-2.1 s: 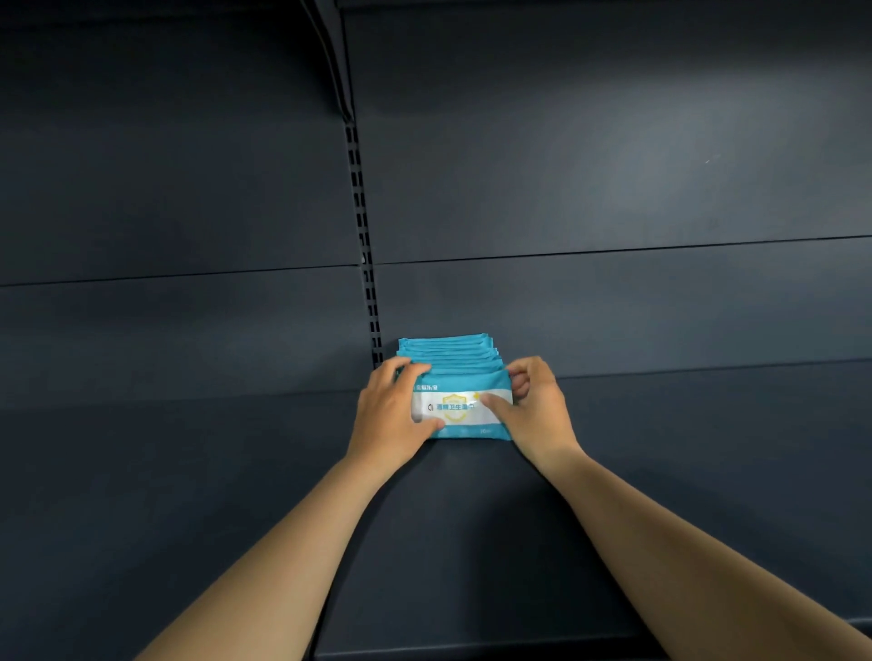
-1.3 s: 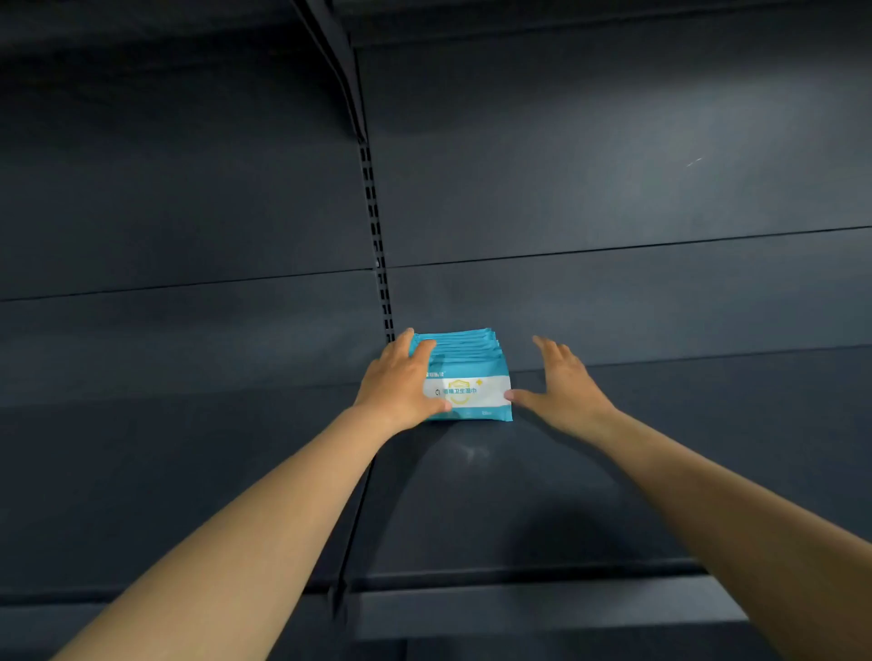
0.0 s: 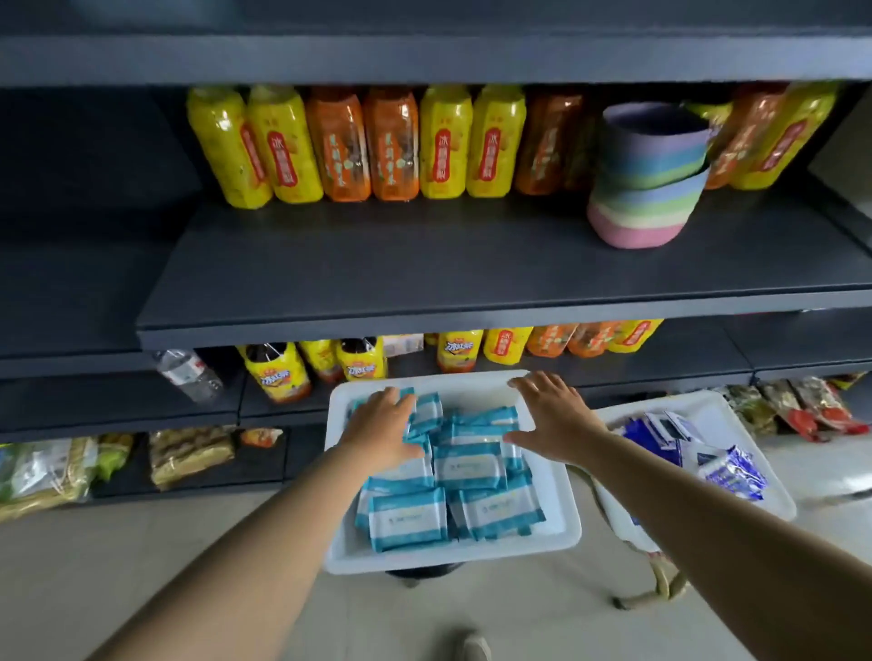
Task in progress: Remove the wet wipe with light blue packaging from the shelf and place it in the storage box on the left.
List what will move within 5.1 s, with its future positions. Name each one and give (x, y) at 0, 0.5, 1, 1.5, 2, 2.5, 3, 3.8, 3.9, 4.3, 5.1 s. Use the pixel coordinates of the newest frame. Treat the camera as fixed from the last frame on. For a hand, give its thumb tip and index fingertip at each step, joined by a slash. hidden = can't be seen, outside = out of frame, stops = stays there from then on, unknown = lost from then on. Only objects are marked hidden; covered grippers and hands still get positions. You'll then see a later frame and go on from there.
light blue wet wipe pack: (407, 519) (407, 519) (410, 524) (407, 517) (348, 415) outside outside outside outside outside outside
light blue wet wipe pack: (471, 467) (471, 467) (466, 468) (472, 453) (433, 364) (207, 88) outside outside outside outside outside
left hand: (426, 448)/(412, 399) (412, 517)/(400, 491) (401, 521)/(389, 507) (400, 517)/(387, 504) (335, 423)/(319, 417) outside outside outside outside outside outside
right hand: (499, 431)/(506, 375) (483, 470)/(487, 436) (479, 471)/(482, 456) (480, 452)/(484, 439) (450, 359)/(454, 354) (265, 81)/(264, 42) outside outside outside outside outside

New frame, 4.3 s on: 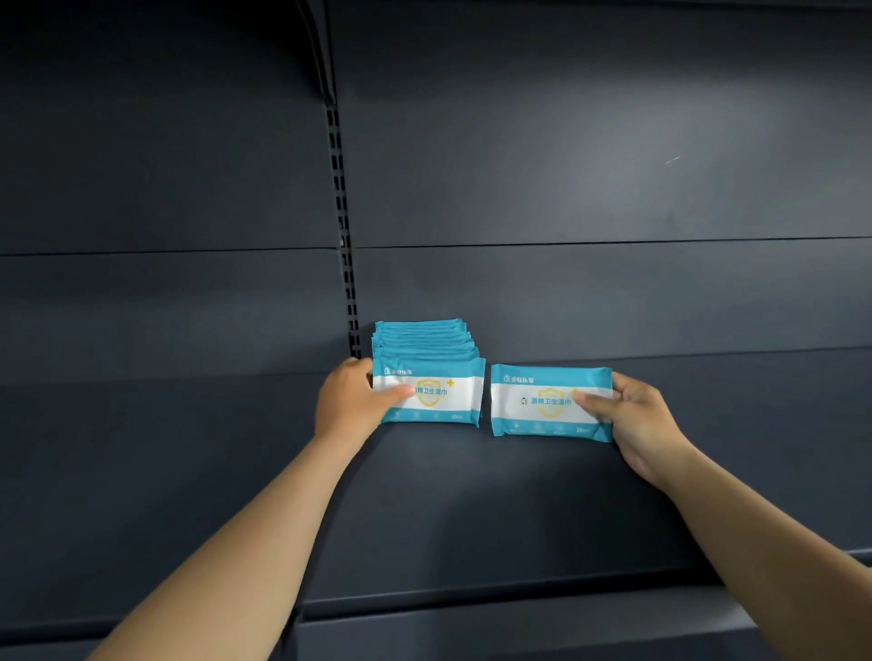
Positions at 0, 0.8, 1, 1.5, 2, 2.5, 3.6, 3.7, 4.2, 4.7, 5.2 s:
light blue wet wipe pack: (552, 402) (474, 413) (430, 402) stops
left hand: (411, 386)/(389, 380) (408, 414)/(368, 360) (411, 420)/(366, 358) (418, 423)/(375, 360) (422, 415)/(385, 357) (426, 426)/(381, 353) outside outside outside outside outside
right hand: (574, 397)/(568, 383) (495, 407)/(492, 391) (452, 390)/(452, 377) (442, 409)/(463, 362) (444, 404)/(465, 348) (476, 427)/(513, 363) outside outside outside outside outside

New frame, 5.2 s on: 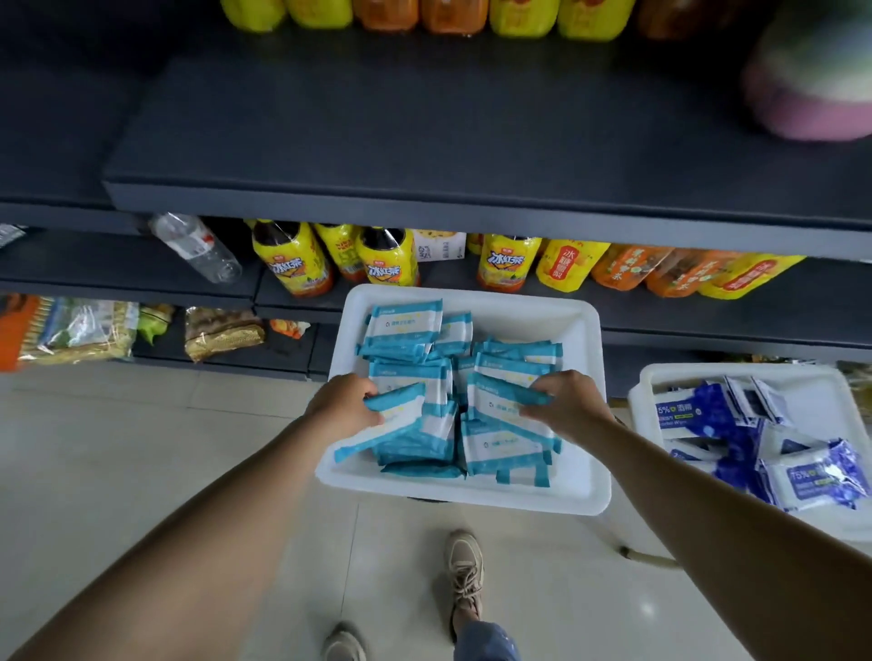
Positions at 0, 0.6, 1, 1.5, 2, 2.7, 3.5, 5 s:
light blue wet wipe pack: (380, 421) (54, 109) hidden hidden outside outside outside hidden
light blue wet wipe pack: (511, 409) outside hidden hidden outside outside outside outside
left hand: (380, 418)/(375, 410) outside unknown
right hand: (519, 404)/(524, 390) outside unknown

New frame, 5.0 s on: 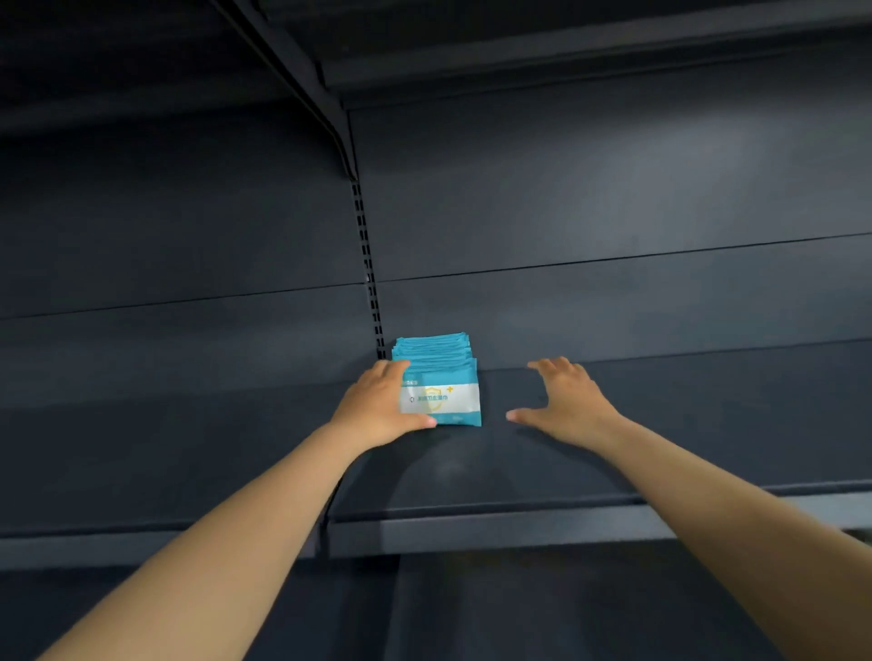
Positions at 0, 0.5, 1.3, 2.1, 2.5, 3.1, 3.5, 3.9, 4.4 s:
light blue wet wipe pack: hidden outside outside outside outside outside (725, 624) (622, 395) (543, 352)
light blue wet wipe pack: hidden outside outside outside outside outside outside (778, 390) (657, 370)
left hand: (438, 422)/(410, 358) outside/(591, 579) outside outside outside outside (711, 612)/(681, 581) (610, 385)/(604, 374) (537, 346)/(534, 338)
right hand: (505, 416)/(531, 361) outside/(742, 583) outside outside outside outside outside (785, 383)/(791, 375) (664, 366)/(668, 360)

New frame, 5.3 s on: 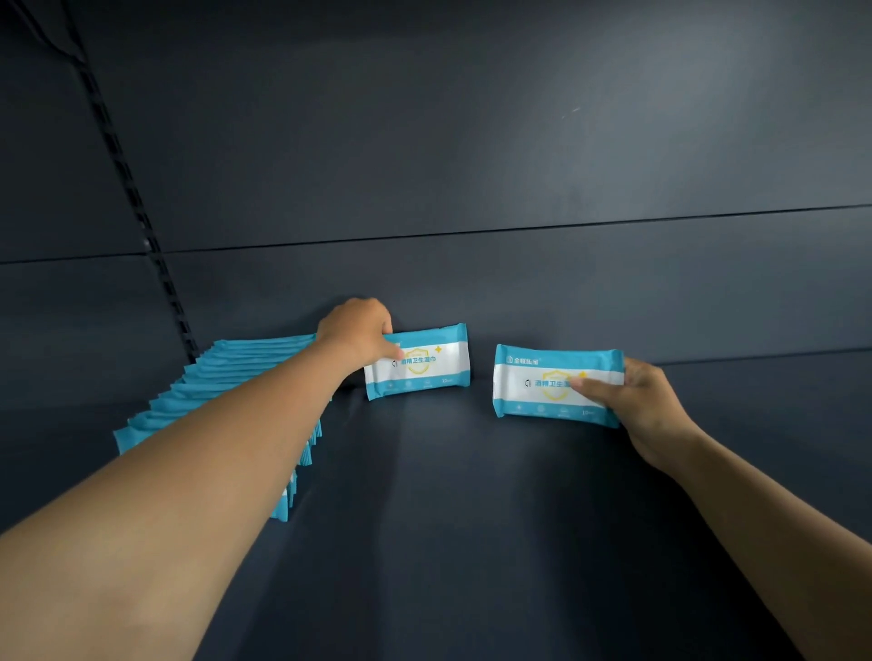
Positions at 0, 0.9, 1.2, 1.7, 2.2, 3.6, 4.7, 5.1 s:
light blue wet wipe pack: (417, 361) (412, 338) (413, 334) (413, 334) hidden hidden hidden hidden
light blue wet wipe pack: (557, 386) (444, 366) (430, 367) (421, 368) (422, 363) (419, 342) stops
left hand: (403, 353)/(384, 343) (408, 367)/(352, 312) (410, 376)/(346, 335) (403, 380)/(369, 347) (411, 378)/(361, 333) outside outside outside
right hand: (568, 382)/(569, 372) (466, 361)/(462, 351) (445, 357)/(462, 348) (425, 359)/(461, 351) (456, 377)/(493, 346) outside outside outside

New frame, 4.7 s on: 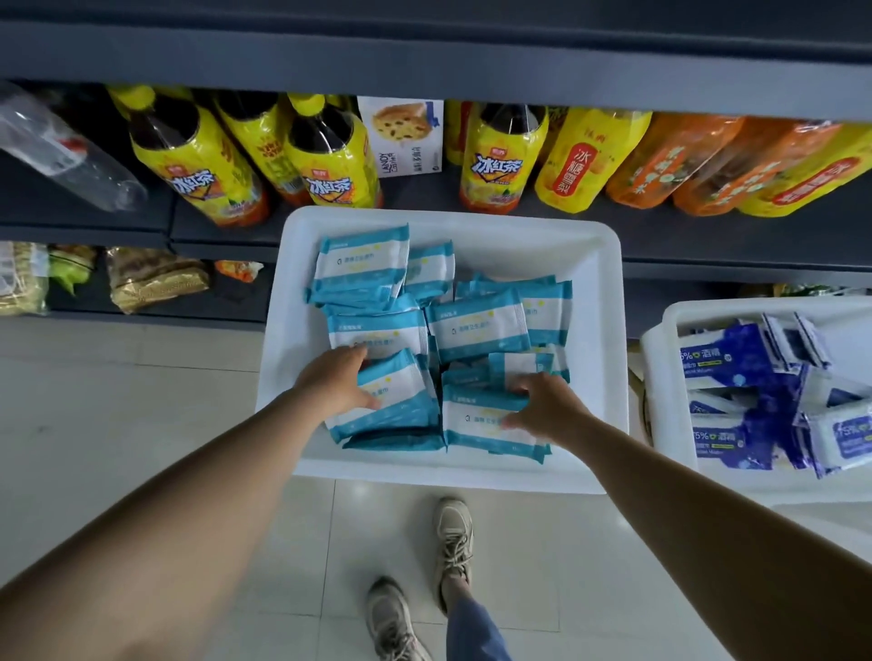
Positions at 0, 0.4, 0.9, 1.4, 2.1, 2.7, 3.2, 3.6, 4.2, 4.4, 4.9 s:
light blue wet wipe pack: (377, 391) (365, 391) (249, 367) hidden hidden hidden hidden hidden hidden hidden hidden
light blue wet wipe pack: (490, 420) (495, 406) (510, 354) hidden hidden hidden hidden hidden hidden hidden hidden
left hand: (382, 402)/(365, 356) (359, 401)/(357, 383) (250, 369)/(263, 343) unknown
right hand: (501, 424)/(501, 395) (501, 408)/(511, 390) (532, 335)/(545, 323) unknown

